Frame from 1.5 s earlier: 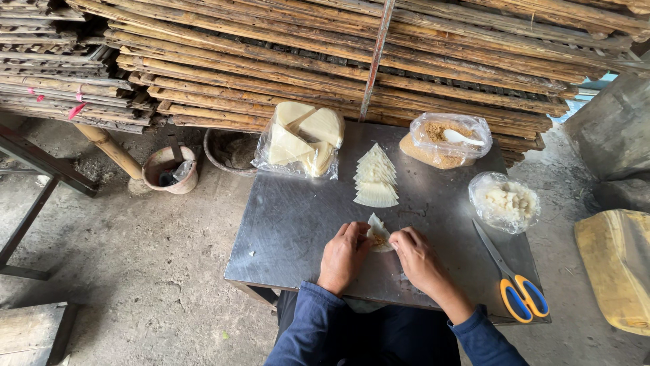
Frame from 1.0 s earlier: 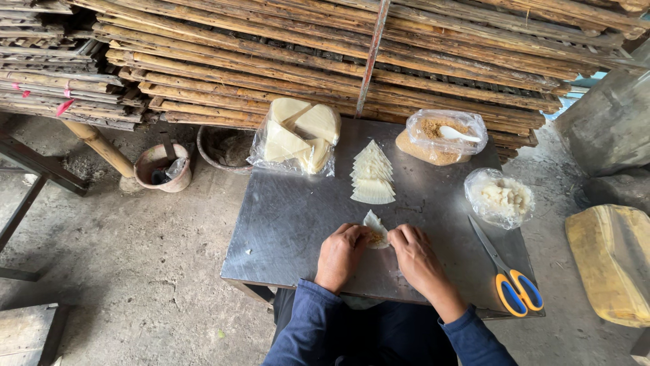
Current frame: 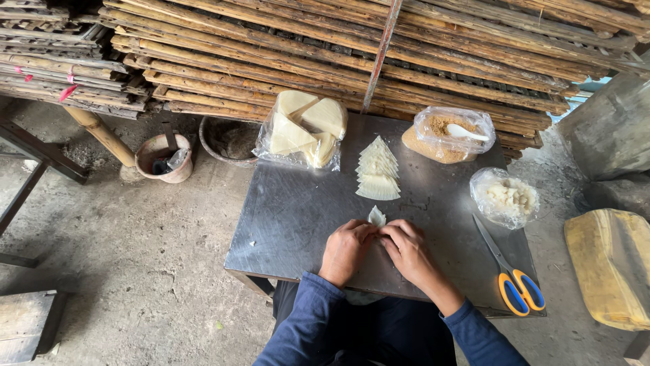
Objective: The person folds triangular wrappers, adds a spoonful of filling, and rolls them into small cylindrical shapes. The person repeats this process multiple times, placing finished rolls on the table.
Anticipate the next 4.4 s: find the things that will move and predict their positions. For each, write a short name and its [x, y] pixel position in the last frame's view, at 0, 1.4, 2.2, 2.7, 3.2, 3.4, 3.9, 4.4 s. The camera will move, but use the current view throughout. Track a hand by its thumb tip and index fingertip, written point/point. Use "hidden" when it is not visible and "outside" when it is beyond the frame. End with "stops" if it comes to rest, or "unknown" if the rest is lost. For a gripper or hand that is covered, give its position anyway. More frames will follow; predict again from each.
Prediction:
left hand: [370, 236]/[375, 228] [375, 220]/[372, 217] [369, 224]/[368, 218] [370, 222]/[366, 219] [369, 220]/[368, 216] [370, 218]/[368, 216] [370, 214]/[369, 212] [371, 213]/[371, 210]
right hand: [382, 241]/[380, 230] [384, 224]/[384, 220] [378, 230]/[380, 221] [378, 227]/[379, 220] [377, 223]/[378, 219] [377, 228]/[379, 219] [378, 221]/[378, 214] [380, 218]/[378, 211]

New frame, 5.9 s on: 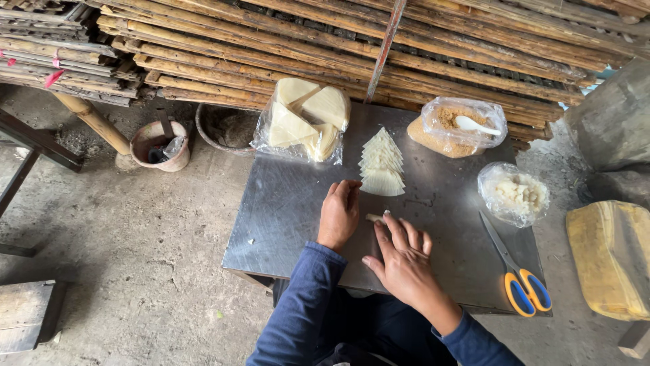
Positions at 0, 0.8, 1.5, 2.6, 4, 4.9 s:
triangular pastry wrapper: [377, 218] [381, 201] hidden hidden hidden hidden
triangular pastry wrapper: hidden hidden [386, 182] [392, 176] [400, 227] [408, 233]
left hand: [355, 188]/[357, 184] [354, 188]/[355, 184] [366, 186]/[358, 186] [371, 186]/[371, 176] [373, 243]/[379, 232] [376, 230]/[373, 227]
right hand: [365, 256]/[380, 220] [383, 207]/[384, 198] [381, 304]/[378, 293] [393, 172]/[396, 169] [412, 218]/[407, 211] [483, 135]/[493, 124]

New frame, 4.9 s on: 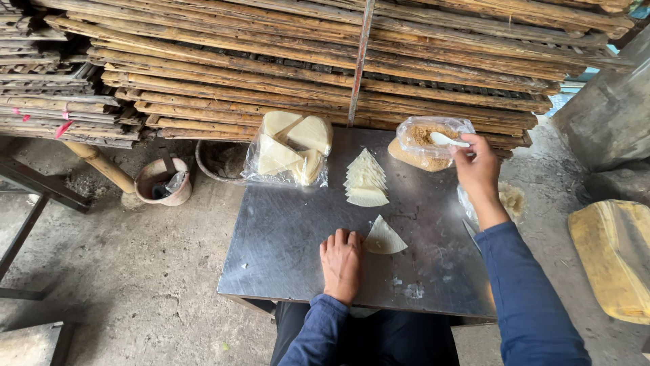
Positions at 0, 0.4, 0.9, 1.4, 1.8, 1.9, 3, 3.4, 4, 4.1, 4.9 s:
triangular pastry wrapper: [383, 239] [383, 239] [383, 239] [383, 239] [372, 241] [371, 242] [367, 241] [372, 241] [372, 238] [374, 236] [370, 233]
white plastic spoon: [447, 140] [444, 137] [450, 139] [443, 157] [385, 238] [385, 241] [443, 141] stops
right hand: [454, 146]/[462, 135] [455, 140]/[455, 136] [468, 142]/[464, 141] [466, 167]/[464, 164] [412, 236]/[406, 232] [409, 243]/[403, 238] [439, 161]/[448, 137] [395, 254]/[394, 248] [389, 248]/[385, 242] [392, 247]/[386, 239] [378, 256]/[376, 246]

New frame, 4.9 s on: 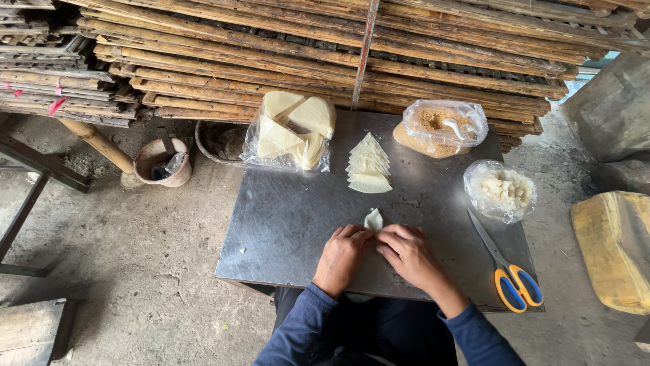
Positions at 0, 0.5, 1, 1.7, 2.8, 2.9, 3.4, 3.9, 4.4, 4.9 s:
left hand: [368, 243]/[371, 233] [368, 241]/[370, 230] [368, 231]/[371, 224] [370, 233]/[368, 228] [369, 226]/[366, 219] [369, 223]/[365, 218] [371, 223]/[365, 217] [368, 233]/[365, 230] [345, 215]/[345, 203] [344, 215]/[344, 205]
right hand: [381, 247]/[379, 237] [378, 246]/[378, 235] [381, 230]/[380, 223] [378, 231]/[379, 226] [377, 225]/[377, 219] [376, 224]/[375, 219] [377, 222]/[376, 214] [379, 243]/[377, 230] [358, 229]/[369, 191] [364, 257]/[372, 221]

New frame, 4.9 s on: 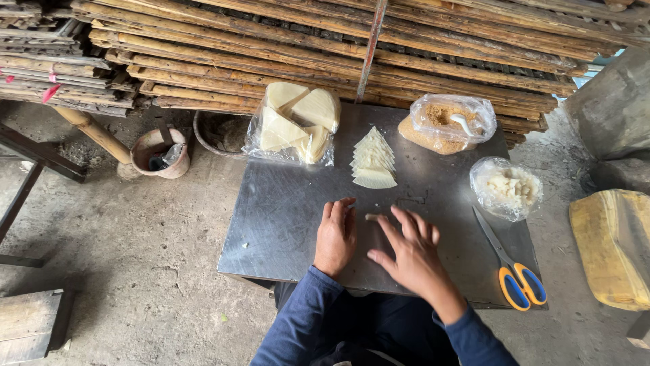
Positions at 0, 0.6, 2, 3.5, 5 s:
triangular pastry wrapper: [374, 218] [379, 255] hidden hidden hidden
triangular pastry wrapper: hidden [375, 180] [378, 179] [377, 221] [379, 226]
left hand: [351, 212]/[351, 201] [351, 211]/[352, 201] [369, 176]/[361, 177] [361, 220]/[356, 217] [363, 227]/[358, 220]
right hand: [371, 254]/[380, 218] [380, 270]/[383, 245] [373, 195]/[382, 173] [370, 245]/[371, 237] [477, 128]/[474, 125]

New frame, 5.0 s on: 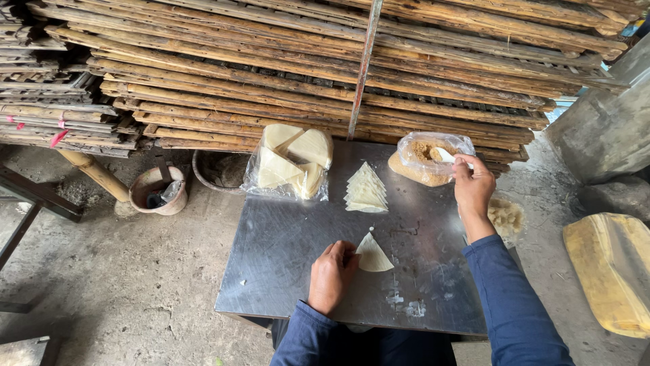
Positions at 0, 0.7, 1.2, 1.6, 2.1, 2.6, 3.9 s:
white plastic spoon: [445, 156] [453, 151] [394, 224] [380, 251] [374, 254] [432, 189] [441, 154]
right hand: [459, 159]/[456, 156] [470, 156]/[469, 155] [419, 227]/[414, 222] [400, 255]/[394, 248] [396, 267]/[390, 256] [455, 204]/[454, 194] [385, 261]/[380, 257]

